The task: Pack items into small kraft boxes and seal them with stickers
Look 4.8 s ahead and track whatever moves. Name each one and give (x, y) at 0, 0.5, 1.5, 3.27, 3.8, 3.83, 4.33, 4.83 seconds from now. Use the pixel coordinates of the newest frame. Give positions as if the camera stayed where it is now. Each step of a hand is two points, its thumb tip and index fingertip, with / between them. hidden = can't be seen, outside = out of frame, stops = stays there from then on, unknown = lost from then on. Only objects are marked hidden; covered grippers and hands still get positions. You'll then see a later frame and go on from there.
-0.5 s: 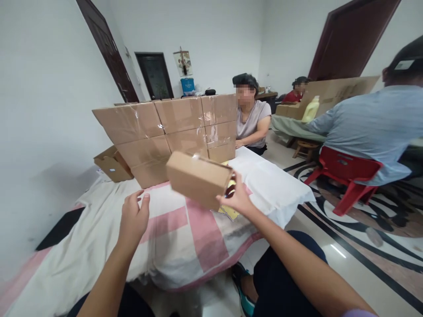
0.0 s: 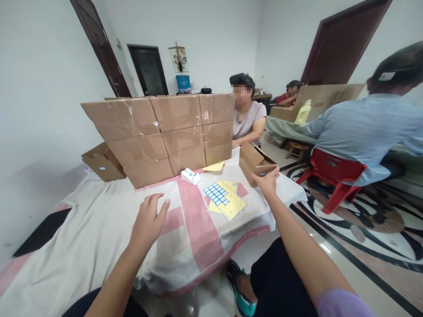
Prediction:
small kraft box with open flaps: (104, 162) (104, 162) (103, 161) (139, 213) (150, 209) (150, 210) (156, 216) (157, 217)
purple soft packet: hidden hidden (91, 167) (129, 193) (87, 161) (103, 165) (158, 187) (161, 195)
left hand: (167, 201)/(165, 196) (130, 205)/(129, 212) (92, 170)/(91, 170) (128, 193)/(123, 186) (63, 167)/(79, 165) (83, 168)/(91, 166) (147, 184)/(149, 184) (154, 188)/(152, 191)

